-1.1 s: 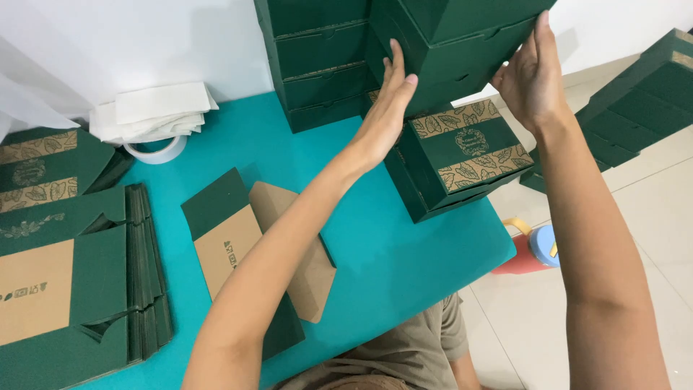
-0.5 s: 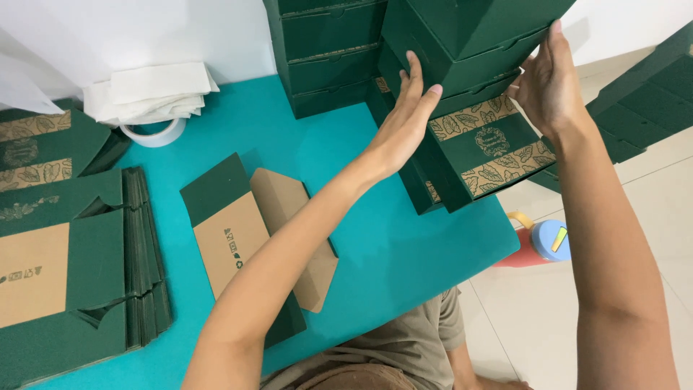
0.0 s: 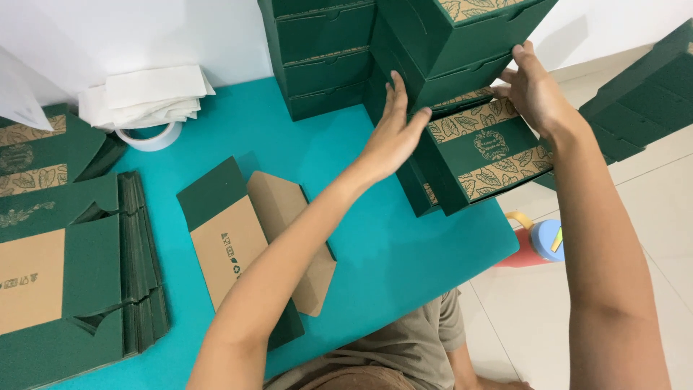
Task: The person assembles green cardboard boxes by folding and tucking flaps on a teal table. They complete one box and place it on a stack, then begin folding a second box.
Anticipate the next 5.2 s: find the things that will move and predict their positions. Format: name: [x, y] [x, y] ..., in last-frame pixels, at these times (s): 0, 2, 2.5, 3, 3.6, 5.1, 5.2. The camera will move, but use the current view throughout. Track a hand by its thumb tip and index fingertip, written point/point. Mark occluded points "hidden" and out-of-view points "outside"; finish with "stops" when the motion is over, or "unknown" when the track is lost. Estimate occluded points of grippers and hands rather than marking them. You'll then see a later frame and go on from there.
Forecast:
green and brown cardboard box blank: [258, 247] [258, 247] [258, 247] [254, 261] [263, 262] [267, 255] [267, 253]
stack of assembled green boxes: [460, 43] [490, 21] [403, 92] stops
left hand: [427, 106]/[394, 71] [441, 27]/outside [344, 132]/[344, 68] [249, 262]/[210, 222] [192, 277]/[154, 212] [314, 274]/[319, 267] [322, 284]/[329, 265]
right hand: [519, 46]/[496, 32] outside [531, 59]/[556, 16] [290, 236]/[287, 200] [358, 225]/[351, 208] [359, 253]/[358, 247] [364, 253]/[356, 249]

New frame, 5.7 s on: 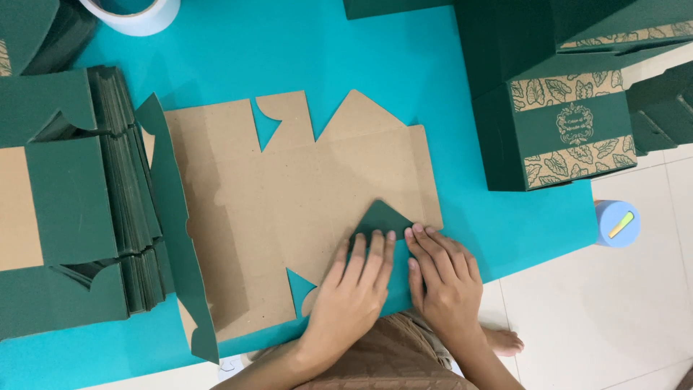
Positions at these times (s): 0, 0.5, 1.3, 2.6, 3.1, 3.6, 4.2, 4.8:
green and brown cardboard box blank: [292, 211] [295, 211] [289, 214] [321, 199] [322, 197] [322, 190] [323, 194] [314, 197]
left hand: [386, 275]/[391, 234] [373, 274]/[375, 241] [348, 280]/[347, 250] [326, 301]/[329, 267] [334, 291]/[337, 254] [352, 293]/[346, 246] [343, 320]/[324, 260] [306, 318]/[278, 264]
right hand: [414, 258]/[407, 232] [398, 261]/[396, 238] [370, 271]/[365, 252] [393, 267]/[374, 256] [373, 272]/[362, 249] [355, 281]/[354, 244] [350, 283]/[346, 250] [351, 289]/[334, 272]

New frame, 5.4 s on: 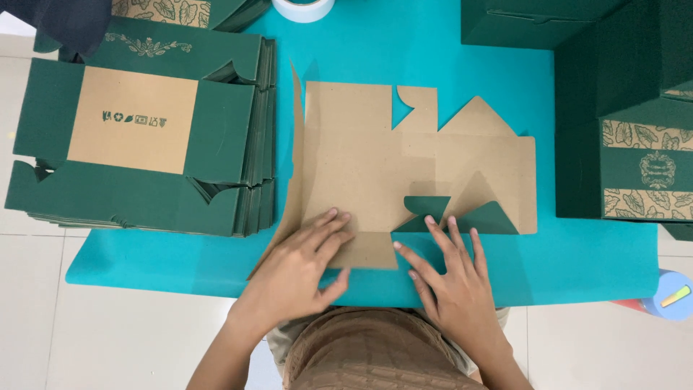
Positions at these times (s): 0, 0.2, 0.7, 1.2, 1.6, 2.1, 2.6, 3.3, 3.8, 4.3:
green and brown cardboard box blank: [406, 177] [406, 173] [422, 169] [424, 170] [425, 166] [424, 167] [414, 167] stops
left hand: [349, 270]/[351, 233] [353, 226]/[339, 224] [348, 201]/[360, 181] [423, 295]/[398, 222] [401, 286]/[367, 215] [292, 281]/[317, 236] [288, 226]/[272, 217] [304, 231]/[301, 219] [341, 259]/[302, 217] [330, 261]/[296, 217]
right hand: [410, 274]/[397, 244] [403, 271]/[398, 236] [404, 262]/[400, 228] stops

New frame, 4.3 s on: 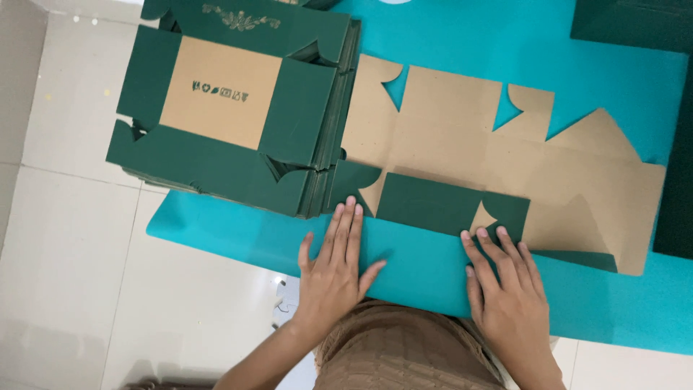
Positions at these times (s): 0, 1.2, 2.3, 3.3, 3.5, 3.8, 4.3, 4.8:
green and brown cardboard box blank: [495, 170] [500, 178] [534, 172] [495, 174] [499, 169] [463, 152] [447, 152] [446, 150]
left hand: [387, 257]/[359, 208] [362, 215]/[325, 173] [510, 289]/[520, 228] [383, 175]/[378, 169] [371, 140]/[394, 123] [390, 80]/[404, 48] [344, 115]/[375, 86] [522, 273]/[534, 218]
right hand: [469, 270]/[464, 237] [605, 284]/[619, 281] [517, 326]/[533, 323] [520, 293]/[519, 258] [578, 245]/[571, 222] [611, 191]/[610, 164] [550, 260]/[598, 200] [568, 262]/[602, 204]

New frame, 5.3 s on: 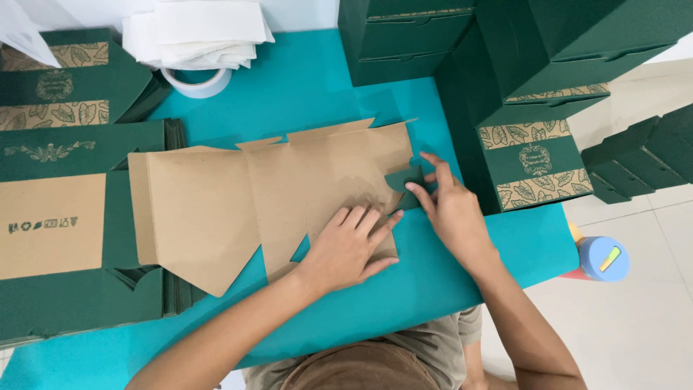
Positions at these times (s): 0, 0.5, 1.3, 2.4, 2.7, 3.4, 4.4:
left hand: [398, 263]/[393, 221] [396, 259]/[396, 216] [396, 262]/[392, 216] [335, 293]/[316, 236] [333, 273]/[311, 237] [327, 212]/[318, 194] [383, 274]/[363, 221]
right hand: [411, 186]/[426, 157] [426, 217]/[416, 200] [413, 237]/[404, 208] [410, 253]/[391, 238] [408, 250]/[393, 230] [398, 254]/[391, 227] [390, 253]/[381, 226]

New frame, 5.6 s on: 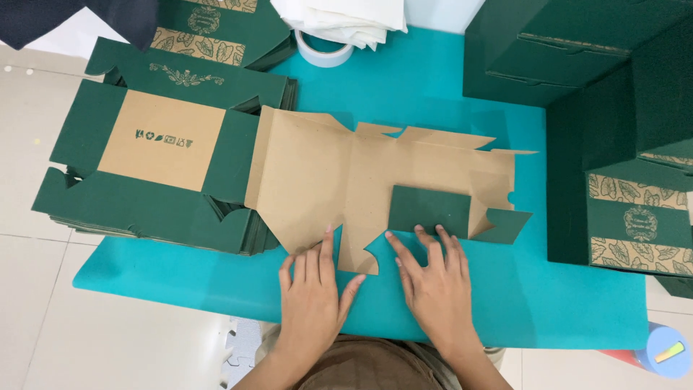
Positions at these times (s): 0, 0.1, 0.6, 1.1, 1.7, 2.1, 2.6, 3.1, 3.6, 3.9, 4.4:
left hand: [365, 276]/[328, 230] [367, 277]/[331, 229] [341, 270]/[329, 226] [380, 258]/[376, 220] [379, 267]/[376, 221] [321, 245]/[309, 208] [308, 216]/[293, 211] [301, 199]/[301, 188] [343, 266]/[327, 216] [341, 269]/[324, 219] [319, 253]/[291, 209]
right hand: [399, 261]/[390, 234] [397, 258]/[389, 234] [398, 260]/[391, 232] [397, 260]/[389, 231] [386, 261]/[381, 230] [385, 260]/[377, 230] [390, 259]/[378, 230] [358, 257]/[337, 224] [357, 244]/[338, 222] [355, 244]/[337, 222] [363, 243]/[337, 220]

